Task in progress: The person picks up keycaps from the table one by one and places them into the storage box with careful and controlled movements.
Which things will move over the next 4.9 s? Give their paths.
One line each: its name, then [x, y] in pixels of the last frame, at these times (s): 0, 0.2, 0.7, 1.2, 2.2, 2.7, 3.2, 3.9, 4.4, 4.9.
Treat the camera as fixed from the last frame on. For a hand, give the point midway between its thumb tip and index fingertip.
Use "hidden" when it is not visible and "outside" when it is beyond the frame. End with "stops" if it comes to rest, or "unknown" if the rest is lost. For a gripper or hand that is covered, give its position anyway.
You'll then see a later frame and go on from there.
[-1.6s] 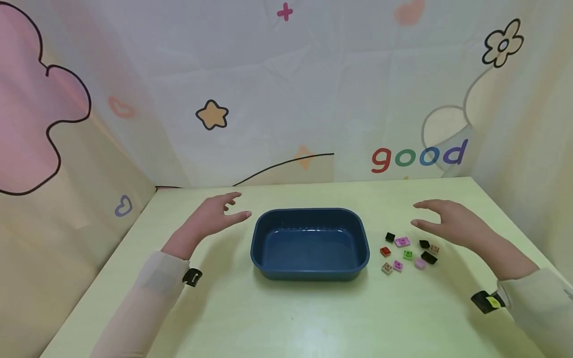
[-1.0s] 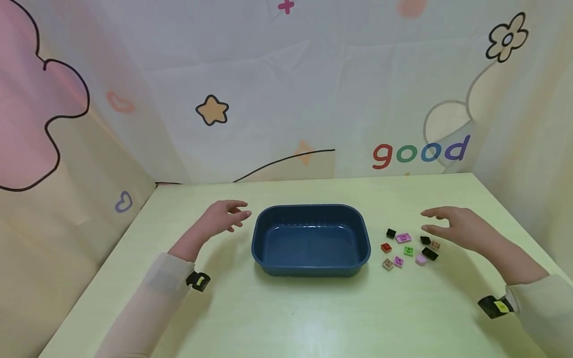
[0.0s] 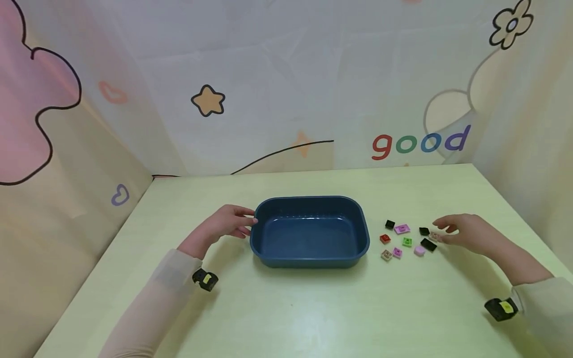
tan square keycap: [434, 237] [434, 237] [434, 236] [434, 236] [436, 232] [437, 222] [436, 210] [428, 193] [414, 183] [398, 177]
right hand: [429, 228] [431, 230] [431, 231] [429, 230] [429, 228] [430, 221] [429, 209] [421, 194] [406, 185] [391, 180]

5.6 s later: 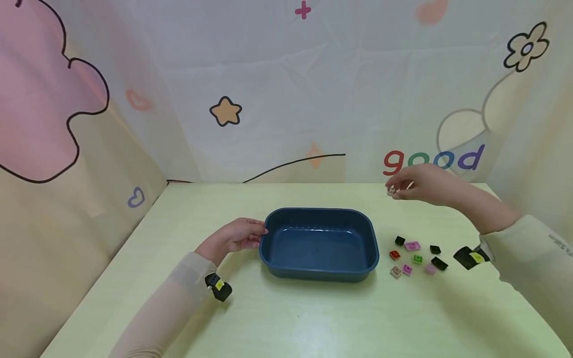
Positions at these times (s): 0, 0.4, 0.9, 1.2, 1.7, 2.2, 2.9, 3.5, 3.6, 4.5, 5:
tan square keycap: [392, 191] [386, 187] [367, 186] [351, 187] [332, 191] [320, 193] [306, 203] [296, 214] [296, 217] [294, 233] [293, 237]
right hand: [385, 194] [380, 192] [363, 189] [348, 190] [330, 193] [319, 195] [306, 203] [298, 213] [297, 215] [294, 231] [294, 235]

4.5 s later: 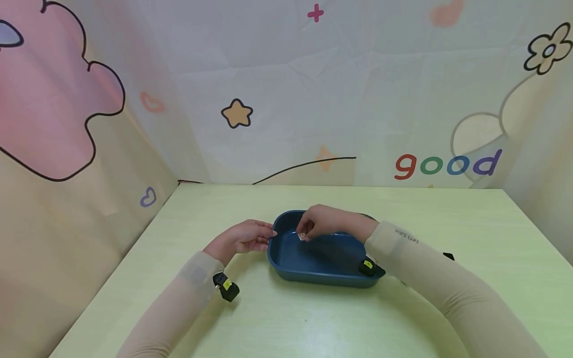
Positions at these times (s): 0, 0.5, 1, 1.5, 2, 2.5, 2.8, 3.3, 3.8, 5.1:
tan square keycap: [303, 236] [302, 240] [301, 244] stops
right hand: [303, 233] [302, 238] [302, 241] [303, 243] [303, 243] [302, 243] [303, 243] [306, 239] [309, 231] [337, 217]

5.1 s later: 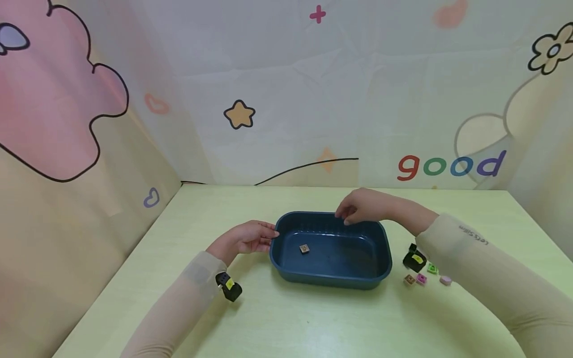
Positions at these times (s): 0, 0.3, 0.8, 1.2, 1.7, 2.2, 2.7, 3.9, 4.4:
right hand: [340, 218] [352, 216] [374, 211] [392, 215] [414, 219] [430, 230] [440, 239] [445, 252] [444, 251]

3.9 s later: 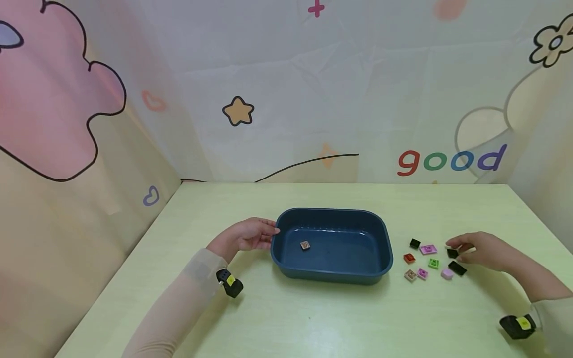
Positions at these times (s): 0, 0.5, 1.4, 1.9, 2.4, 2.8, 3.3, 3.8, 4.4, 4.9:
small black square keycap: [452, 253] [451, 252] [452, 252] [453, 249] [456, 238] [447, 225] [432, 216] [426, 207] [409, 198] [387, 188]
right hand: [446, 246] [445, 246] [445, 247] [446, 246] [448, 236] [438, 225] [424, 216] [419, 209] [404, 199] [384, 191]

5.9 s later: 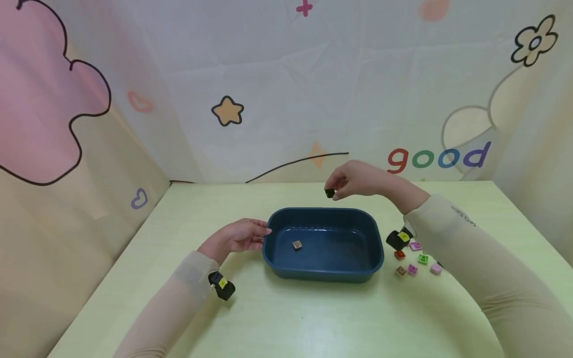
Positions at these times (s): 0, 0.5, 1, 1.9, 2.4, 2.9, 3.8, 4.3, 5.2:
small black square keycap: [329, 193] [314, 205] [304, 219] [304, 230] [305, 239] [307, 242] stops
right hand: [329, 194] [315, 204] [306, 218] [305, 228] [307, 234] [310, 238] [310, 239] [308, 237] [317, 215]

